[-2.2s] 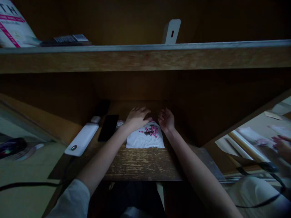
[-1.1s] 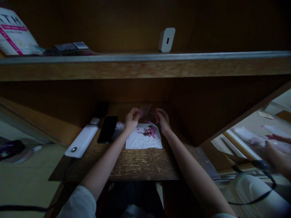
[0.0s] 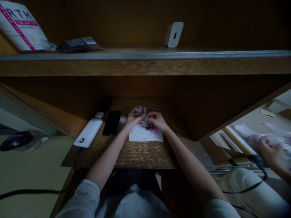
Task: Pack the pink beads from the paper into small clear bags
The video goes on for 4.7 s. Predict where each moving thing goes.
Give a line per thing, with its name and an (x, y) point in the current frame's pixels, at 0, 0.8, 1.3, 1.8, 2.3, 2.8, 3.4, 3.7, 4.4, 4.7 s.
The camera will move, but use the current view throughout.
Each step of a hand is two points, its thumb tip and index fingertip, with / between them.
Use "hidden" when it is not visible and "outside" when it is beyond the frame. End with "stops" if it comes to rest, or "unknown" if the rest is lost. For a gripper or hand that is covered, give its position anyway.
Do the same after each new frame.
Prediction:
small clear zip bag: (140, 113) (143, 116) (143, 111) (144, 111) (146, 112) (148, 114) (149, 114) (149, 113) (148, 115) (142, 118)
left hand: (145, 115)/(141, 110) (142, 115)/(142, 113) (139, 110)/(137, 109) (141, 110)/(139, 109) (141, 111)/(140, 107) (146, 118)/(147, 112) (145, 117)/(146, 111) (145, 117)/(143, 109) (142, 115)/(143, 113) (137, 107)/(139, 109)
right hand: (145, 117)/(145, 118) (149, 116)/(149, 116) (151, 111)/(149, 112) (151, 109)/(148, 112) (157, 107)/(150, 109) (156, 108)/(150, 111) (155, 109)/(154, 111) (155, 109)/(154, 111) (154, 109)/(156, 114) (148, 114)/(152, 117)

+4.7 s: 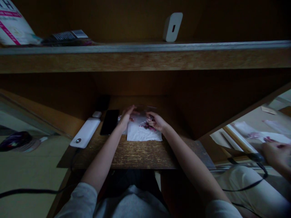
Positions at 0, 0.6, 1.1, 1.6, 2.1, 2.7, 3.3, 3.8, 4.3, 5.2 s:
small clear zip bag: (140, 117) (139, 124) (123, 124) (125, 126) hidden hidden hidden hidden (119, 124) (119, 124)
left hand: (135, 106)/(137, 108) (135, 120)/(134, 116) (117, 123)/(118, 121) (134, 120)/(129, 110) (133, 119)/(131, 112) (130, 118)/(128, 110) (129, 118)/(127, 110) (131, 118)/(128, 109) (141, 115)/(140, 114) unknown
right hand: (146, 113)/(150, 116) (145, 110)/(147, 116) (151, 107)/(153, 114) (146, 111)/(148, 118) (145, 112)/(147, 119) (144, 113)/(147, 120) (145, 111)/(147, 118) (147, 110)/(147, 116) (156, 106)/(156, 111) (148, 110)/(147, 112)

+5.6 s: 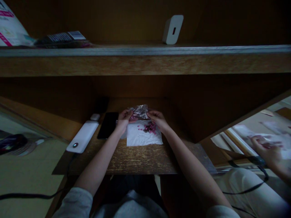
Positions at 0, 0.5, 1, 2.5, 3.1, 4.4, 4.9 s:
left hand: (134, 111)/(133, 112) (139, 116)/(135, 114) (141, 118)/(141, 118) (137, 119)/(139, 119) (138, 117)/(138, 118) (134, 112)/(132, 110) (134, 111)/(131, 108)
right hand: (148, 113)/(147, 116) (145, 115)/(145, 118) (141, 119)/(143, 121) (143, 119)/(143, 122) (146, 116)/(144, 116) (147, 111)/(147, 117) (147, 112)/(144, 116)

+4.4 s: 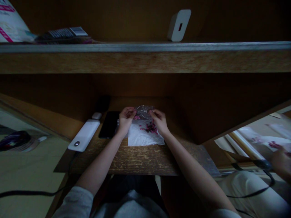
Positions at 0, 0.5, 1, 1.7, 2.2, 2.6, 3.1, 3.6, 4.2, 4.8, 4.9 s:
small clear zip bag: (143, 113) (143, 113) (147, 112) (147, 113) (147, 115) (148, 115) (143, 119) (143, 123) (138, 116) stops
left hand: (136, 111)/(134, 110) (136, 110)/(133, 108) (143, 118)/(142, 113) (142, 118)/(144, 117) (143, 119)/(145, 118) (143, 119)/(145, 118) (130, 107)/(133, 109) (140, 119)/(141, 114) (132, 113)/(131, 109) stops
right hand: (150, 111)/(149, 116) (149, 112)/(146, 116) (156, 107)/(150, 110) (154, 109)/(151, 111) (154, 109)/(152, 111) (154, 110)/(152, 111) (150, 112)/(153, 116) unknown

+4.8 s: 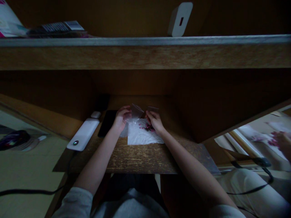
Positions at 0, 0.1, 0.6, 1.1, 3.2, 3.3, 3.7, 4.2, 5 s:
small clear zip bag: (135, 114) (135, 114) (134, 114) (132, 113) (119, 126) (120, 126) (120, 126) (120, 127) (119, 129)
right hand: (147, 111)/(146, 118) (147, 111)/(146, 118) (148, 110)/(145, 116) (156, 107)/(151, 112) (117, 135)/(117, 128) (117, 136)/(118, 128) (117, 137)/(113, 129) (117, 137)/(116, 128) (120, 134)/(119, 126)

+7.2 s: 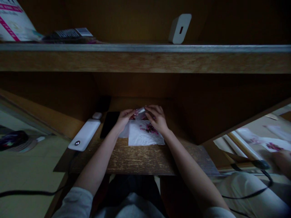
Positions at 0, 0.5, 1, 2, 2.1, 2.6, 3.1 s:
small clear zip bag: (139, 114) (143, 118) (144, 115) (144, 116) stops
left hand: (136, 110)/(137, 114) (142, 116)/(143, 116) (142, 116)/(142, 116) (141, 115)/(142, 116) (141, 116)/(143, 116) (140, 116)/(142, 118) (138, 116)/(138, 118)
right hand: (148, 114)/(144, 109) (145, 111)/(146, 118) (145, 115)/(142, 117) (143, 117)/(143, 119) (143, 117)/(143, 119) (142, 119)/(142, 120) (149, 114)/(148, 116)

